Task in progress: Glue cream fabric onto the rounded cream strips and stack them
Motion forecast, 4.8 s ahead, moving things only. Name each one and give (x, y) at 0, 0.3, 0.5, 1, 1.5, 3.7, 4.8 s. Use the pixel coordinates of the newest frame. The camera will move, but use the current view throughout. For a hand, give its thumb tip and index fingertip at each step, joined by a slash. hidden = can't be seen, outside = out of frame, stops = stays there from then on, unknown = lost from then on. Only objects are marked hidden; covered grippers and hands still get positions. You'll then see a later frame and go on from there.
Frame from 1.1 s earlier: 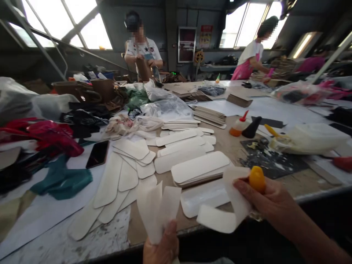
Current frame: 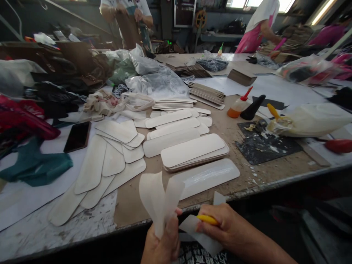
yellow-handled glue brush: (209, 220) (207, 211) (209, 182) (190, 173) (187, 174) (243, 164) (255, 178)
rounded cream strip: (203, 178) (203, 178) (203, 178) (203, 178) (203, 178) (203, 178) (201, 195)
bunch of cream fabric strips: (161, 202) (177, 209) (181, 237) (173, 223) (174, 219) hidden (147, 188)
cream fabric piece: (202, 231) (203, 225) (202, 190) (198, 185) (198, 185) (201, 177) (200, 195)
left hand: (177, 218)/(179, 215) (182, 219)/(182, 214) (169, 228)/(175, 215) (168, 209)/(174, 205) (170, 205)/(175, 205) unknown
right hand: (194, 223)/(208, 231) (196, 213)/(203, 221) (197, 187)/(208, 194) (187, 179)/(190, 181) (185, 178)/(188, 181) (236, 166)/(238, 170) (234, 171)/(240, 178)

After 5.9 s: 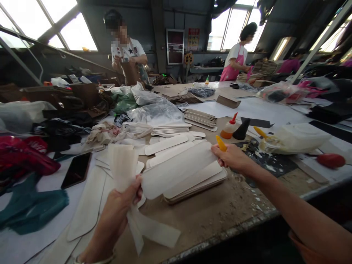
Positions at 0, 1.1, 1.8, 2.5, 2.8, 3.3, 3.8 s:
yellow-handled glue brush: (222, 145) (223, 164) (229, 162) (263, 188) (220, 211) (229, 206) (239, 205)
rounded cream strip: (179, 169) (172, 166) stops
rounded cream strip: (195, 179) (190, 176) (188, 172) (204, 215) stops
bunch of cream fabric strips: (125, 183) (172, 204) (174, 204) outside outside outside outside
cream fabric piece: (179, 169) (172, 166) stops
left hand: (142, 179)/(141, 182) (158, 208)/(164, 187) (162, 198)/(163, 182) (166, 256)/(177, 238) outside/(180, 244) (164, 263)/(179, 246) outside/(179, 246)
right hand: (211, 150)/(216, 158) (219, 164)/(220, 166) (221, 162)/(220, 162) (249, 182)/(250, 189) (216, 202)/(214, 211) (218, 202)/(223, 206) (233, 205)/(230, 202)

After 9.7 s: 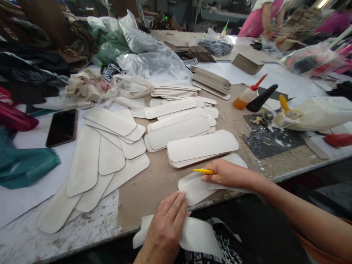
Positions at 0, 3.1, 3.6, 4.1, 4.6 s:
yellow-handled glue brush: (207, 172) hidden (285, 188) (289, 191) (286, 188)
rounded cream strip: (212, 179) (220, 182) (207, 187) stops
bunch of cream fabric strips: (184, 235) (150, 202) (146, 195) stops
cream fabric piece: (209, 186) (224, 184) (213, 190) stops
left hand: (184, 215)/(189, 202) (162, 192)/(168, 187) (175, 196)/(167, 193) unknown

